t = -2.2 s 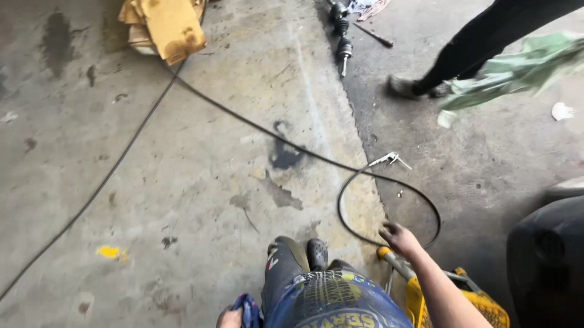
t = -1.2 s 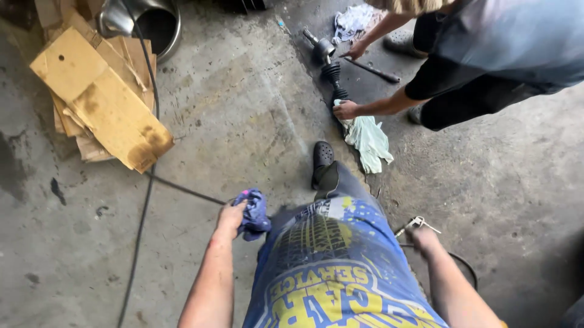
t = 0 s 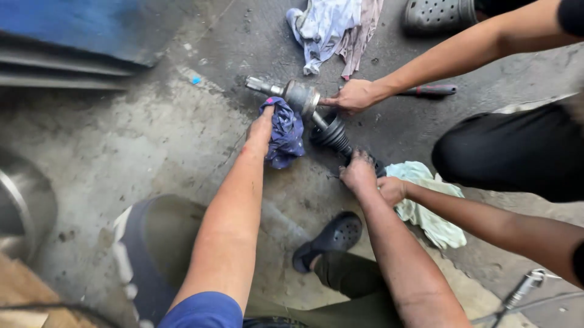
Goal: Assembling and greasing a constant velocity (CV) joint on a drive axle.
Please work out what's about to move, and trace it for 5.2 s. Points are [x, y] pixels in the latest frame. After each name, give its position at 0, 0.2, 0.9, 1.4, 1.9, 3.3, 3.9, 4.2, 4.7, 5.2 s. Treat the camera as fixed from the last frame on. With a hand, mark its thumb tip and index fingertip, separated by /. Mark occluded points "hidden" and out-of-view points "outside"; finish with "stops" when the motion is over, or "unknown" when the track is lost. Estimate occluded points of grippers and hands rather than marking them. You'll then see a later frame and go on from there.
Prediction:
drive axle with CV joints and black boots: [343, 149] [339, 155] [333, 168] [341, 181] [352, 192] [347, 198] [348, 209] [363, 213] [350, 205] [353, 203]
purple patterned rag: [284, 134] [287, 129] [280, 125] [269, 141] [280, 147] [291, 138] [254, 111] [249, 132] stops
left hand: [271, 102]/[272, 121] [274, 92]/[278, 102] [276, 89]/[282, 96] [274, 102]/[281, 110] [276, 105]/[287, 110] [301, 121]/[291, 124] [278, 136]/[290, 123] [283, 159]/[288, 141] [258, 166]/[261, 152] [260, 168]/[263, 153]
right hand: [341, 167]/[356, 148] [339, 163]/[350, 148] [341, 170]/[345, 157] [346, 185]/[352, 178] [351, 200]/[364, 196] [344, 207]/[361, 212] [346, 210]/[364, 213] [362, 208]/[374, 201] [351, 192]/[363, 178] [349, 191]/[353, 181]

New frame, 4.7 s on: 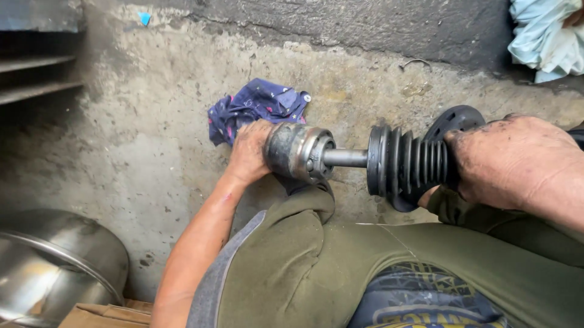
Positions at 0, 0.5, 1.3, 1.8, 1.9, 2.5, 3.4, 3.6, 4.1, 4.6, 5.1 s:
drive axle with CV joints and black boots: [436, 163] [436, 155] [415, 151] [399, 154] [398, 157] [401, 159] [395, 158] [392, 157] [397, 157] [400, 153] [407, 121]
right hand: [462, 189]/[478, 149] [451, 179]/[452, 148] [420, 177]/[424, 154] [411, 178]/[418, 161] [412, 181]/[417, 165] [408, 173]/[413, 153] [355, 193]/[336, 144] [351, 194]/[332, 147] [358, 191]/[335, 143] [358, 187]/[331, 132] [356, 164]/[349, 105]

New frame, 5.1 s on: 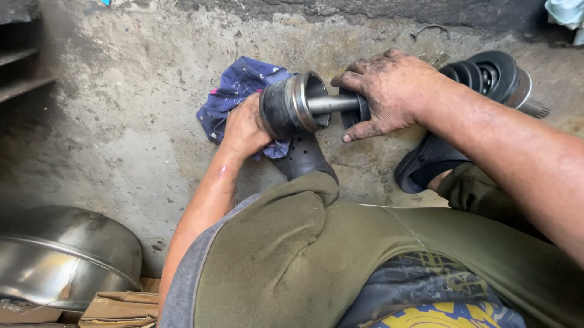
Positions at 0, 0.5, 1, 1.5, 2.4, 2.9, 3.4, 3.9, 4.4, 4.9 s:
drive axle with CV joints and black boots: [406, 93] [404, 78] [404, 76] [405, 76] [404, 76] [404, 74] [403, 75] [403, 75] [404, 100] [401, 85]
left hand: [282, 124]/[275, 100] [282, 122]/[277, 97] [281, 125]/[277, 101] [282, 124]/[275, 102] [280, 122]/[275, 103] [280, 126]/[274, 105] [284, 125]/[276, 97] [281, 131]/[266, 95] [281, 114]/[277, 86] [273, 127]/[273, 102]
right hand: [351, 143]/[343, 79] [345, 131]/[324, 74] [342, 120]/[328, 69] [348, 124]/[326, 76] [344, 123]/[312, 69] [342, 117]/[310, 62] [338, 121]/[311, 65] [414, 98]/[410, 59] [419, 121]/[426, 96] [411, 104]/[414, 87]

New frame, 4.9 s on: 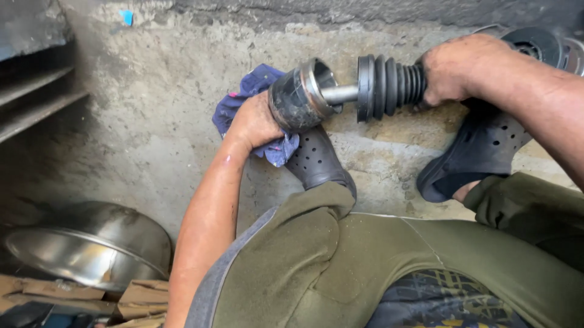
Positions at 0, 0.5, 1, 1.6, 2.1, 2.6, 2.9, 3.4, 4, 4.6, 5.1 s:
drive axle with CV joints and black boots: [418, 83] [419, 73] [418, 71] [421, 63] [423, 62] [432, 66] [411, 75] [424, 75] [421, 75] [420, 74] [396, 86]
purple patterned rag: [246, 100] [256, 133] [256, 111] [257, 126] stops
left hand: [285, 131]/[284, 105] [280, 125]/[287, 107] [282, 109]/[275, 84] [283, 103]/[270, 87] [280, 103]/[269, 85] [279, 104]/[269, 86] [266, 97]/[269, 81] [245, 115]/[246, 98] [249, 115]/[248, 100] [249, 115]/[247, 100] [270, 116]/[266, 98]
right hand: [430, 103]/[433, 84] [437, 90]/[425, 57] [435, 86]/[425, 51] [351, 109]/[326, 52] [351, 108]/[329, 46] [426, 101]/[419, 18] [423, 99]/[407, 46] [440, 92]/[419, 55] [436, 92]/[414, 57] [432, 93]/[410, 54] [408, 107]/[386, 70]

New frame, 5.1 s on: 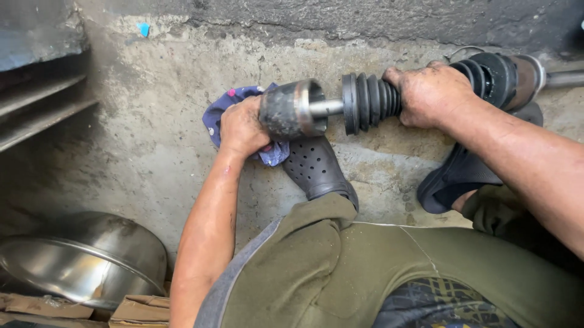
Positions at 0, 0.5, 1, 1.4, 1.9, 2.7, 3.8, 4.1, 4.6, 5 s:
drive axle with CV joints and black boots: [398, 97] [395, 96] [392, 94] [396, 93] [396, 94] [396, 94] [397, 95] [413, 90] [412, 99] [409, 95]
right hand: [410, 117]/[389, 83] [410, 111]/[394, 77] [404, 107]/[394, 86] [402, 113]/[395, 81] [409, 107]/[396, 80] [411, 106]/[397, 79] [411, 109]/[395, 78] [413, 165]/[395, 112] [573, 306]/outside unknown

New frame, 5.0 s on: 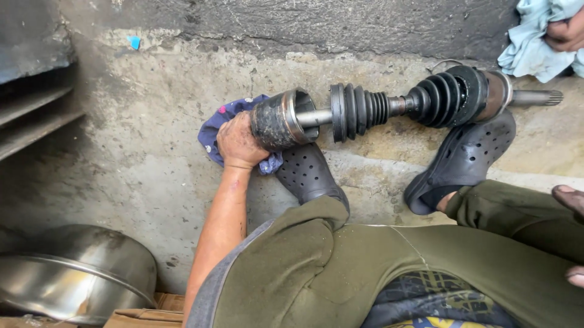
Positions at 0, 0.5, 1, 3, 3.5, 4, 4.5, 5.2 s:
drive axle with CV joints and black boots: [391, 107] [388, 104] [387, 106] [400, 71] [398, 82] stops
left hand: [274, 132]/[259, 121] [271, 132]/[255, 120] [272, 133]/[257, 120] [274, 134]/[262, 118] [281, 124]/[268, 100] unknown

